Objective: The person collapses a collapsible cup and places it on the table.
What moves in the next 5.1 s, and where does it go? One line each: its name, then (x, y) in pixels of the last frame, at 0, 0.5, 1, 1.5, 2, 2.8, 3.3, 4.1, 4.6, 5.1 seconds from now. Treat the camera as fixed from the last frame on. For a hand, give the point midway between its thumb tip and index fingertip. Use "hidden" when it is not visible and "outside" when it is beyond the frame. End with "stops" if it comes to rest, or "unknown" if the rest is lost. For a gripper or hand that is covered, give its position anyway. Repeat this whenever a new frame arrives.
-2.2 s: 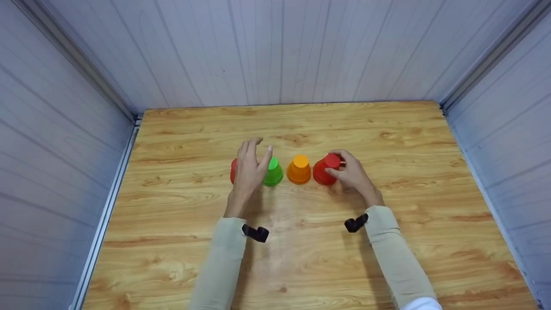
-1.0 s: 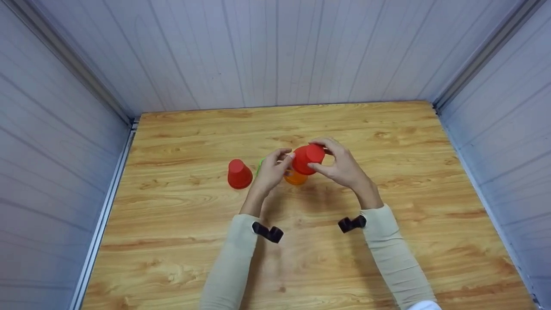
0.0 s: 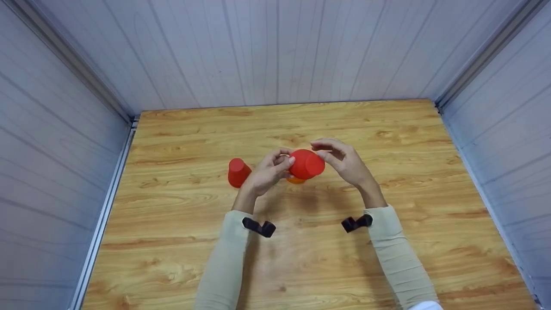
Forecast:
right hand: (312, 149) (311, 154) (310, 160) (311, 160) (310, 157) (310, 157) (311, 156) (310, 150) stops

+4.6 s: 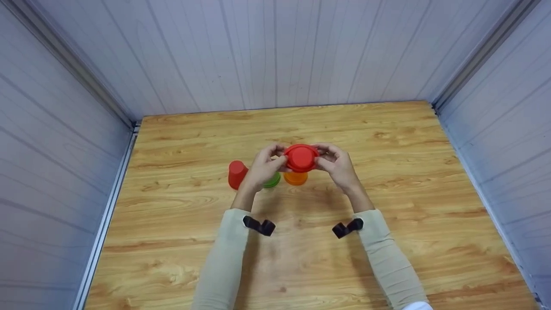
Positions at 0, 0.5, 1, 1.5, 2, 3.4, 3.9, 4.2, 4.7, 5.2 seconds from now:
left hand: (286, 152) (286, 153) (286, 154) (289, 159) stops

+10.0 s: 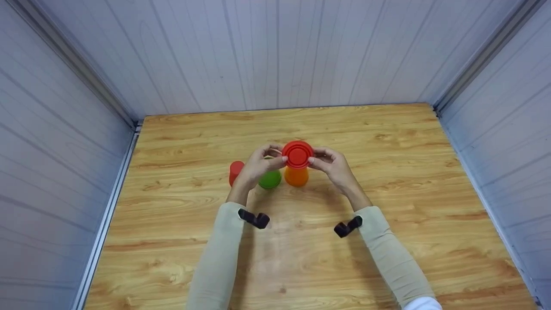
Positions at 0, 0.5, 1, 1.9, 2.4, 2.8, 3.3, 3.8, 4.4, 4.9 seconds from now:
red collapsible cup: (297, 154) (296, 155) (297, 154) (297, 156) (307, 154) (321, 151) (332, 152) (338, 162) (339, 171) (340, 175)
left hand: (284, 153) (282, 154) (281, 153) (280, 152) (291, 150) (305, 149) (317, 153) (326, 161) (327, 172) (329, 177)
right hand: (306, 153) (306, 154) (307, 153) (308, 153) (317, 150) (330, 147) (342, 148) (346, 158) (348, 166) (350, 169)

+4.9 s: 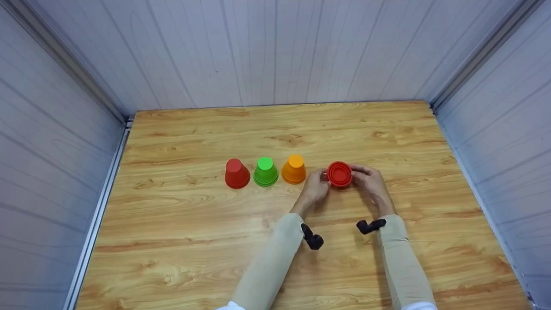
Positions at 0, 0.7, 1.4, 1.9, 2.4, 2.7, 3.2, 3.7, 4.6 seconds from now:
left hand: (327, 175) (327, 178) (325, 180) (324, 181) (321, 186) (315, 192) (300, 192) (291, 189) (284, 187)
right hand: (347, 167) (347, 170) (346, 171) (346, 170) (344, 168) (341, 164) (325, 163) (304, 162) (295, 164)

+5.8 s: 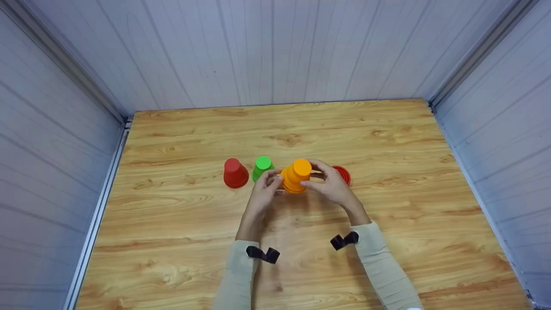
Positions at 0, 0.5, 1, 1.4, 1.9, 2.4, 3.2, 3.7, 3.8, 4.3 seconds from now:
orange collapsible cup: (296, 176) (298, 176) (300, 181) (300, 187) (300, 188) (299, 183) (301, 178) (297, 176) stops

